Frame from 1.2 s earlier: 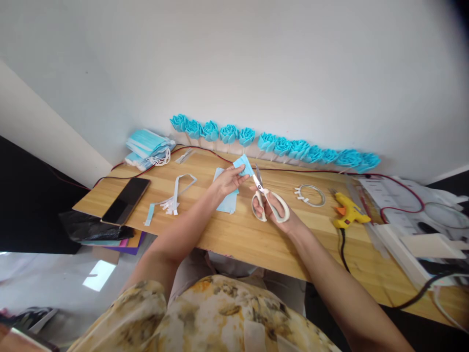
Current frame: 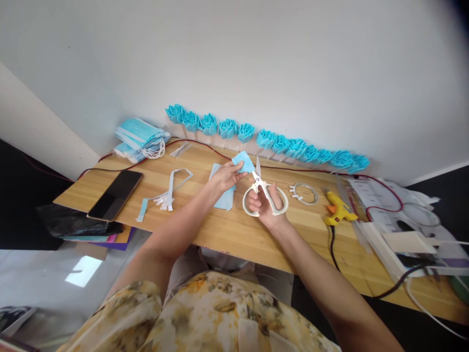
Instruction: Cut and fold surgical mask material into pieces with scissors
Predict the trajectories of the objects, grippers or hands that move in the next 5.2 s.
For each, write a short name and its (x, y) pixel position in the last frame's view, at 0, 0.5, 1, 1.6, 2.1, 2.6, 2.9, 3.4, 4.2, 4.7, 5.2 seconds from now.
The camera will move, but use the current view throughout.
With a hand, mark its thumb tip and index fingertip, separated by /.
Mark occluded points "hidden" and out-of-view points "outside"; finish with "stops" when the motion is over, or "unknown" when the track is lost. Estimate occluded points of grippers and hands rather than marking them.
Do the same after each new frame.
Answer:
folded blue mask piece: (244, 162) (244, 162) (244, 161) (241, 160) (242, 162) (241, 161) (242, 161) (240, 160) (233, 157) stops
left hand: (243, 163)/(243, 162) (243, 163)/(243, 162) (244, 161)/(243, 160) (250, 161)/(243, 159) (252, 165)/(244, 163) (249, 163)/(243, 161) (249, 163)/(243, 161) (248, 158)/(243, 160) (239, 153)/(234, 156) (238, 153)/(235, 157) (232, 149)/(233, 154)
right hand: (272, 179)/(251, 182) (268, 181)/(251, 183) (266, 182)/(250, 184) (267, 182)/(248, 184) (267, 181)/(248, 183) (267, 183)/(250, 185) (263, 184)/(248, 187) (261, 185)/(245, 188) (261, 187)/(245, 190) (267, 186)/(249, 185) (259, 190)/(242, 191)

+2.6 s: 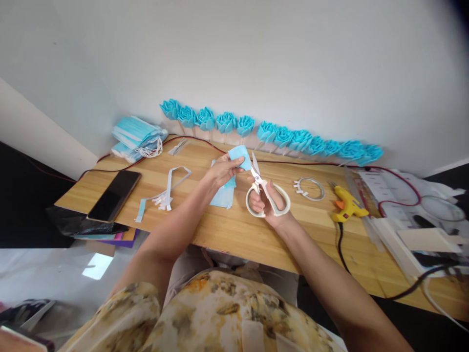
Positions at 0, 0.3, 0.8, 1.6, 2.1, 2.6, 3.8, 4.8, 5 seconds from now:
folded blue mask piece: (240, 156) (241, 157) (238, 156) (232, 153) (233, 152) (230, 150) (243, 161) stops
left hand: (249, 158)/(243, 156) (249, 158)/(243, 157) (247, 154)/(242, 155) (238, 148)/(233, 151) (236, 148)/(234, 152) (231, 144)/(231, 149) (251, 164)/(246, 162) stops
right hand: (267, 179)/(250, 182) (263, 181)/(248, 184) (261, 182)/(245, 185) (261, 184)/(244, 187) (267, 183)/(249, 182) (259, 188)/(241, 188) (264, 184)/(248, 183) stops

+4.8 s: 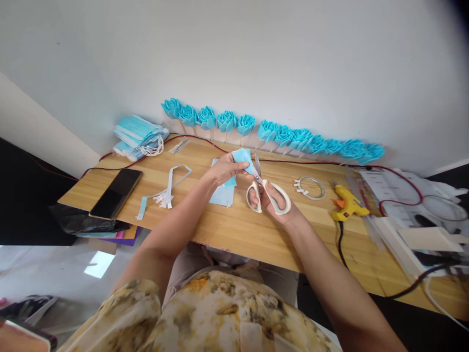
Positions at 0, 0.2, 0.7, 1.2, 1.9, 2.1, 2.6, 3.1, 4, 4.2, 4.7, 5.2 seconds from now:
folded blue mask piece: (245, 159) (245, 159) (246, 156) (238, 151) (246, 161) (251, 165) (253, 167) (254, 169) (253, 171) (252, 169) (236, 155) (231, 152)
white-handled scissors: (264, 188) (264, 187) (265, 186) (263, 187) (277, 178) (276, 179) (275, 180) (276, 181) (279, 180) (277, 179) (273, 190) (268, 194)
left hand: (252, 164)/(248, 162) (252, 163)/(249, 161) (250, 151)/(246, 157) (240, 146)/(237, 151) (248, 152)/(247, 159) (254, 157)/(253, 164) (258, 161)/(256, 167) (262, 170)/(256, 172) (256, 172)/(254, 171) (256, 168)/(253, 169) (239, 150)/(235, 155) (235, 146)/(232, 154)
right hand: (265, 181)/(248, 182) (266, 181)/(249, 182) (269, 179)/(251, 177) (264, 182)/(248, 180) (260, 181)/(268, 167) (259, 183)/(268, 168) (258, 184)/(266, 170) (259, 183)/(267, 170) (261, 181)/(270, 167) (262, 180)/(271, 167) (275, 190)/(256, 188) (269, 197)/(251, 193)

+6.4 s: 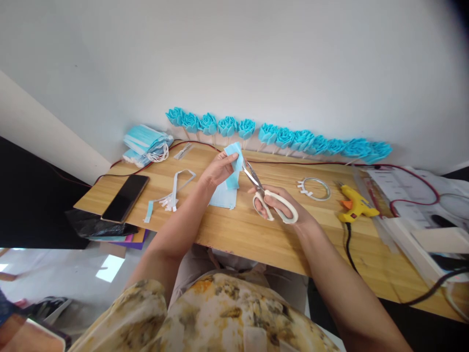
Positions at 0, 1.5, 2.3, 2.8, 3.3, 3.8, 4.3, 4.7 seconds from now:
folded blue mask piece: (235, 155) (237, 154) (254, 170) (255, 174) (255, 175) (255, 175) (236, 158) (234, 158)
white-handled scissors: (266, 196) (264, 194) (281, 182) (283, 182) (282, 182) (280, 181) (272, 193) (267, 196)
left hand: (242, 152)/(240, 158) (240, 149)/(237, 154) (257, 168)/(255, 169) (260, 171)/(256, 174) (259, 174)/(262, 175) (256, 172)/(259, 171) (237, 152)/(237, 153) (236, 152)/(236, 154)
right hand: (264, 197)/(250, 194) (263, 195)/(250, 192) (261, 186)/(271, 169) (264, 185)/(270, 171) (264, 184)/(270, 170) (263, 182)/(271, 169) (265, 193)/(253, 185) (264, 201)/(247, 193)

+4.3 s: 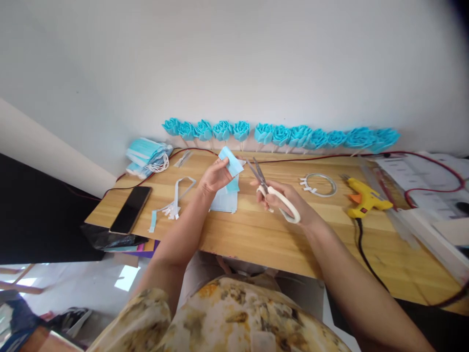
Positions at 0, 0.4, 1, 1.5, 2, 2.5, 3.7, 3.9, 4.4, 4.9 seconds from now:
folded blue mask piece: (232, 161) (230, 162) (230, 162) (229, 164) (227, 162) (233, 162) (243, 166) stops
left hand: (232, 156)/(232, 157) (232, 155)/(231, 158) (231, 156)/(231, 158) (231, 159)/(231, 159) (230, 156)/(230, 157) (235, 158)/(236, 159) (247, 167)/(248, 165) (249, 169)/(250, 164) (253, 173)/(251, 172) (251, 170)/(250, 170)
right hand: (261, 195)/(250, 187) (261, 204)/(246, 196) (265, 199)/(248, 193) (263, 198)/(248, 192) (264, 204)/(246, 197) (264, 200)/(247, 193) (263, 192)/(250, 188) (263, 193)/(250, 188) (265, 190)/(252, 188) (266, 187)/(253, 186)

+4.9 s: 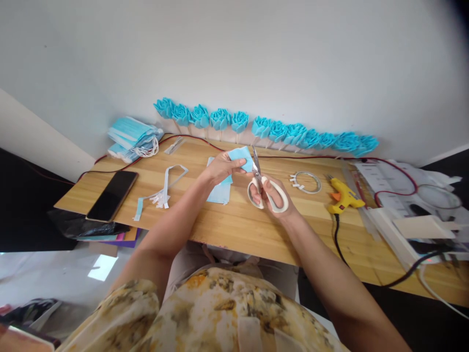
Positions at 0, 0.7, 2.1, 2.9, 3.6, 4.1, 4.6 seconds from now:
folded blue mask piece: (243, 157) (242, 158) (245, 165) (247, 168) (239, 161) (243, 162) (251, 166)
white-handled scissors: (263, 185) (264, 184) (264, 183) (263, 181) (278, 171) (272, 198) (273, 203)
right hand: (263, 179)/(248, 178) (265, 178)/(249, 180) (270, 175)/(251, 170) (270, 174)/(253, 176) (273, 165)/(265, 160) (272, 200)/(267, 189) (256, 168)/(258, 174)

